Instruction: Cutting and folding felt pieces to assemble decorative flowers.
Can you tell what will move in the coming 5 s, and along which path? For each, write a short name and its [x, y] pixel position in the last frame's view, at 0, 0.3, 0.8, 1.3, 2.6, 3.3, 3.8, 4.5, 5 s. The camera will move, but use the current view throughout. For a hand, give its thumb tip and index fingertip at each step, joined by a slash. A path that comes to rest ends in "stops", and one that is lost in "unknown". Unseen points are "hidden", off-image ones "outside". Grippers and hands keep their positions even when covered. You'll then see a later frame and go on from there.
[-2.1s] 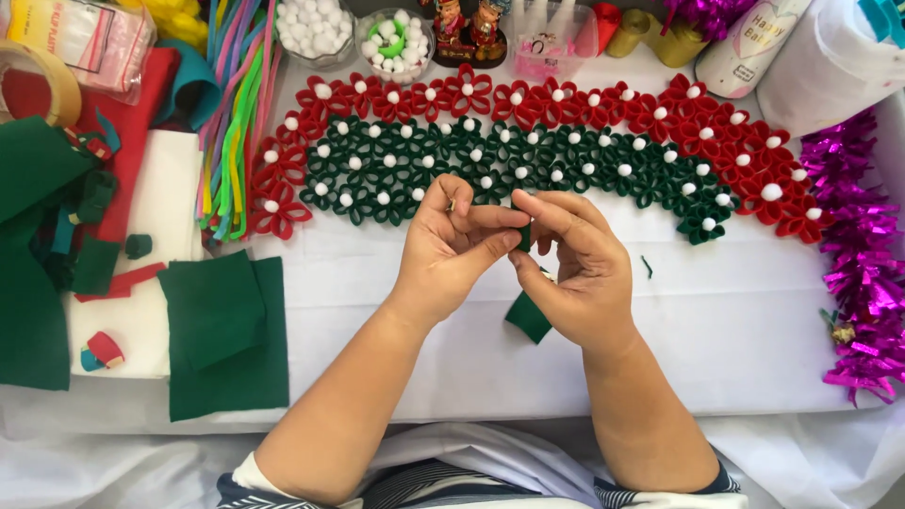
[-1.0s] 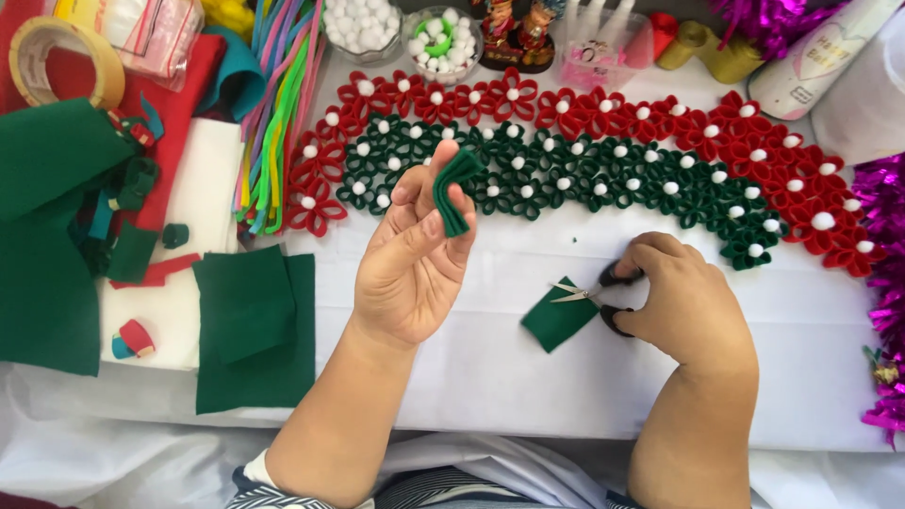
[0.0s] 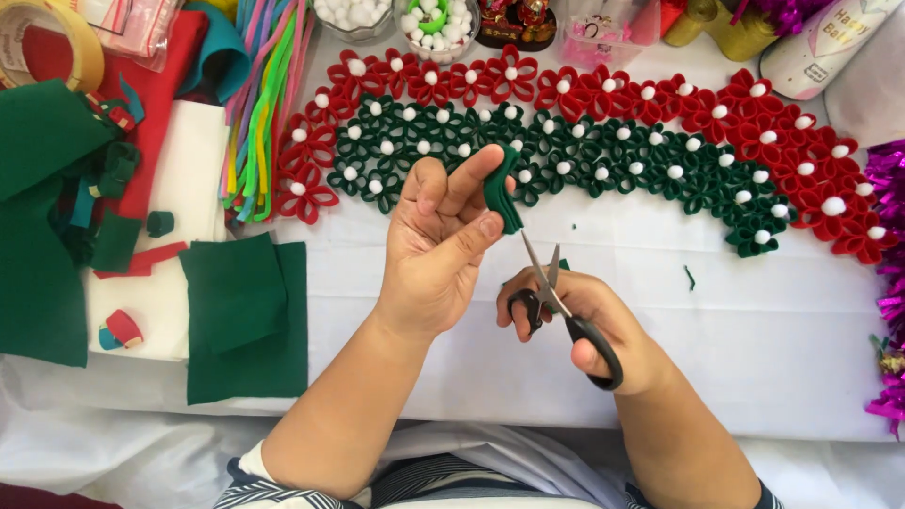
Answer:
black-handled scissors: [547, 294] [543, 297] [691, 263] [686, 266] [593, 322] [548, 321] [539, 303] [539, 305] [562, 315]
folded green felt strip: [499, 191] [502, 191] [565, 228] [577, 246] [503, 221] [503, 244] [508, 244] [513, 247] [532, 253]
left hand: [492, 223]/[435, 215] [496, 227]/[440, 214] [555, 256]/[532, 195] [575, 268]/[550, 198] [503, 230]/[501, 172] [507, 255]/[502, 187] [510, 260]/[507, 195] [510, 258]/[510, 231] [524, 262]/[510, 209]
right hand: [581, 350]/[511, 316] [573, 357]/[509, 314] [567, 267]/[662, 231] [570, 254]/[663, 229] [570, 370]/[561, 289] [557, 390]/[515, 343] [547, 387]/[565, 356] [550, 382]/[560, 353] [573, 387]/[552, 339]

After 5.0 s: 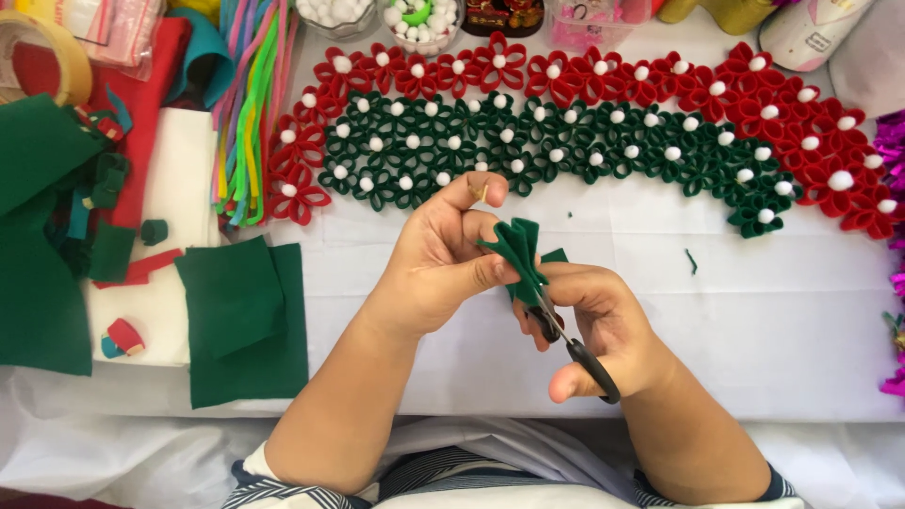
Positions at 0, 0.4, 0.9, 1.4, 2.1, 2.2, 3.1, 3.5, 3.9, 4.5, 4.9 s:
black-handled scissors: [553, 320] [545, 313] [553, 295] [551, 290] [549, 306] [555, 307] [707, 341] [676, 371] [681, 389] [673, 381] [673, 384]
folded green felt strip: [520, 257] [523, 263] [526, 243] [526, 242] [525, 263] [531, 266] [542, 378] [551, 390] stops
left hand: [511, 267]/[497, 212] [511, 267]/[493, 220] [523, 254]/[467, 196] [508, 230]/[457, 198] [509, 244]/[455, 222] [510, 247]/[454, 227] [554, 364]/[539, 293] [564, 381]/[554, 310] [571, 387]/[566, 317] [573, 389]/[568, 316] [571, 390]/[584, 318]
right hand: [564, 395]/[546, 343] [546, 384]/[559, 348] [566, 353]/[551, 337] [578, 354]/[523, 314] [576, 373]/[518, 327] [574, 374]/[525, 331] [721, 384]/[761, 307] [724, 394]/[731, 324] [765, 387]/[734, 332] [766, 386]/[723, 325] [767, 381]/[721, 327]

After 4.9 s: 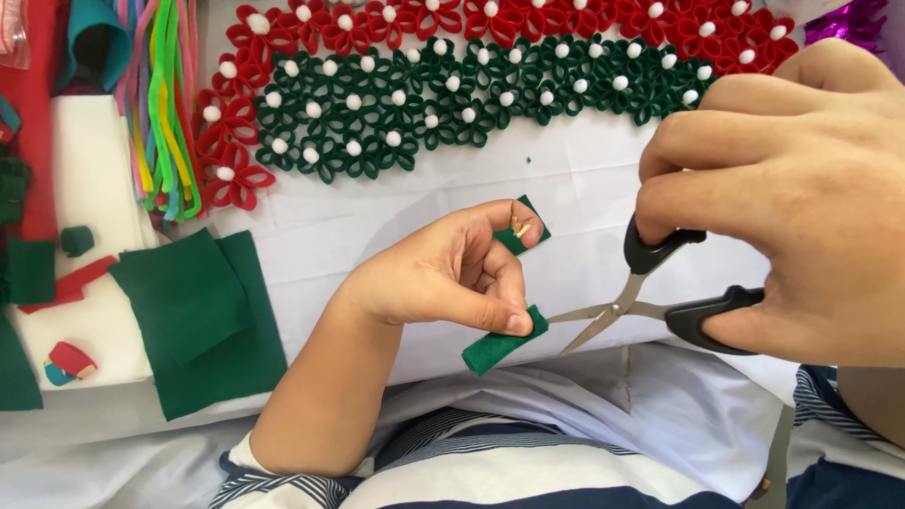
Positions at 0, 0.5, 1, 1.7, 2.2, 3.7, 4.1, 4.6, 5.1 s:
black-handled scissors: [621, 307] [617, 316] [606, 302] [617, 297] [629, 291] [622, 291] [625, 289] [604, 287] [601, 290]
folded green felt strip: [503, 341] [509, 350] [508, 335] [520, 325] [505, 317] [518, 306] [518, 303] [520, 303] [524, 320]
left hand: [522, 330]/[528, 255] [525, 335]/[535, 264] [525, 321]/[527, 250] [535, 308]/[525, 245] [517, 297]/[513, 235] [532, 285]/[512, 230] [529, 281]/[510, 227] [533, 284]/[512, 223] [538, 302]/[518, 241]
right hand: [709, 288]/[661, 241] [692, 305]/[645, 256] [654, 318]/[664, 256] [650, 288]/[684, 258] [657, 321]/[694, 246] [667, 319]/[707, 253] [657, 313]/[714, 250] [646, 323]/[661, 249] [635, 326]/[668, 253]

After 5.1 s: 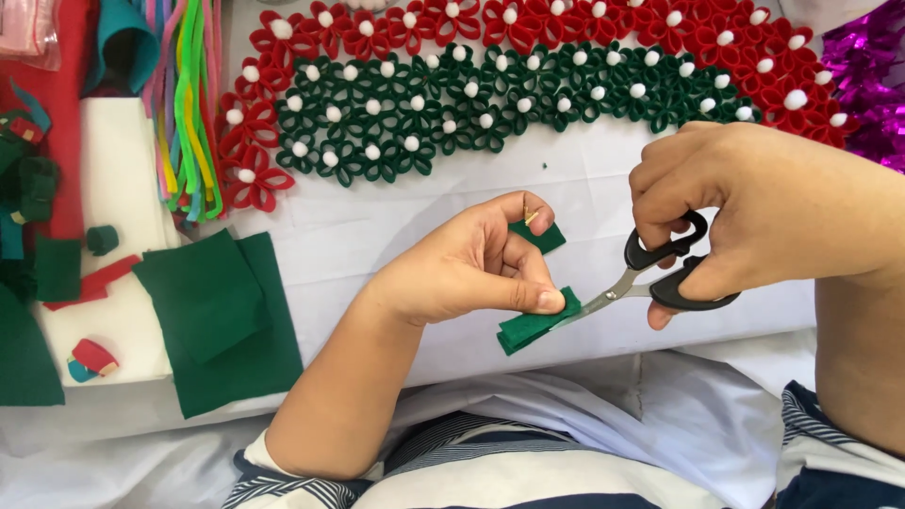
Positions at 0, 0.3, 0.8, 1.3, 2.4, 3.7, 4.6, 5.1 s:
black-handled scissors: [615, 293] [679, 231] [571, 171] [630, 174] [545, 193] [622, 197] [644, 178] [618, 197]
folded green felt strip: [539, 321] [528, 255] [505, 159] [518, 181] [514, 213] [516, 195] [533, 170] [509, 179]
left hand: [553, 303]/[533, 243] [525, 226]/[491, 181] [504, 176]/[437, 141] [511, 193]/[449, 181] [498, 214]/[434, 234] [514, 205]/[432, 196] [516, 208]/[440, 209] [496, 195]/[427, 186]
right hand: [649, 329]/[684, 256] [685, 318]/[687, 202] [508, 193]/[570, 142] [529, 198]/[620, 144] [576, 222]/[565, 173] [523, 217]/[593, 171] [543, 203]/[605, 165] [512, 210]/[601, 165]

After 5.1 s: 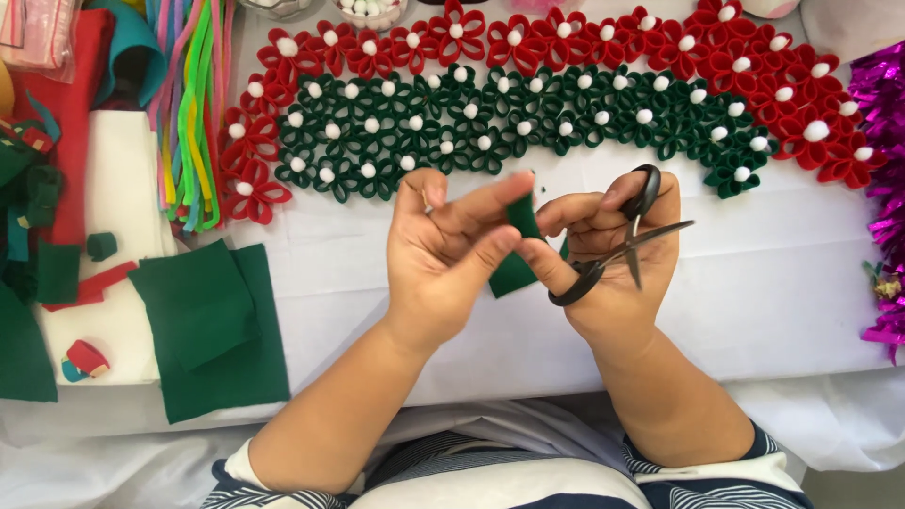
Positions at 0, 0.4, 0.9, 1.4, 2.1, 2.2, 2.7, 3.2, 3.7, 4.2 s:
black-handled scissors: [629, 245] [551, 281] [623, 265] [582, 260] [555, 288] [540, 280] [476, 291] [479, 290] [489, 297] [497, 300]
folded green felt strip: [522, 218] [472, 183] [521, 211] [498, 218] [468, 215] [439, 203] [426, 199] [443, 219] [456, 240] [472, 251]
left hand: [508, 232]/[441, 219] [456, 199]/[408, 192] [502, 224]/[440, 216] [482, 201]/[443, 204] [448, 178]/[416, 184] [403, 158]/[400, 176] [383, 156]/[374, 173] [408, 180]/[378, 196] [431, 208]/[389, 216] [449, 225]/[402, 228]
right hand: [522, 248]/[614, 211] [513, 347]/[494, 255] [529, 244]/[622, 224] [506, 251]/[580, 228] [471, 269]/[550, 238] [461, 323]/[511, 230] [452, 352]/[485, 339] [451, 336]/[490, 327] [460, 364]/[491, 333] [470, 370]/[492, 333]

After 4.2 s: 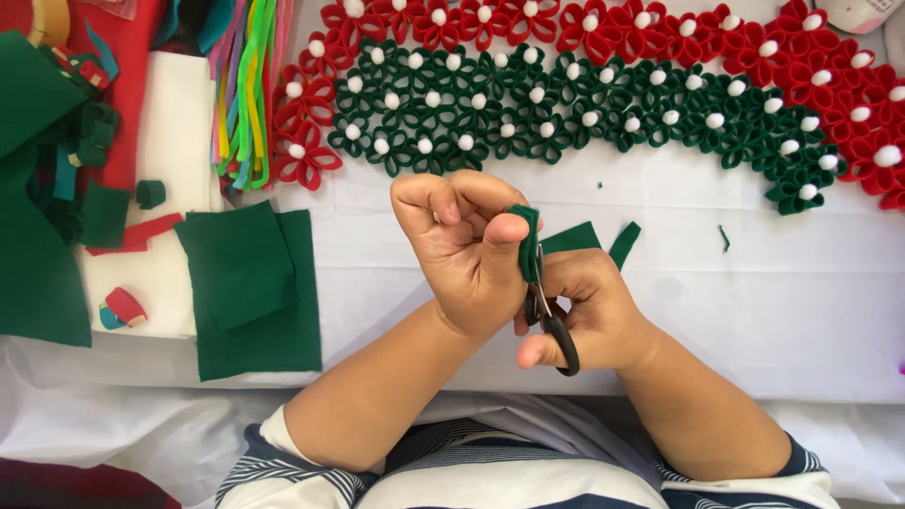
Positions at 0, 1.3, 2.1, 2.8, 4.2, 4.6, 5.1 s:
black-handled scissors: [540, 297] [555, 300] [569, 309] [567, 304] [562, 300] [566, 309] [708, 275]
folded green felt strip: [527, 243] [539, 259] [549, 265] [551, 266] [539, 276] [538, 283] [542, 233]
left hand: [509, 214]/[454, 213] [533, 249]/[448, 193] [553, 264]/[497, 183] [554, 267]/[488, 167] [544, 267]/[509, 186] [540, 285]/[516, 191] [545, 221]/[499, 145]
right hand: [509, 365]/[529, 330] [529, 371]/[548, 337] [557, 393]/[552, 348] [568, 395]/[549, 358] [549, 370]/[572, 348] [564, 387]/[568, 359] [611, 338]/[633, 226]

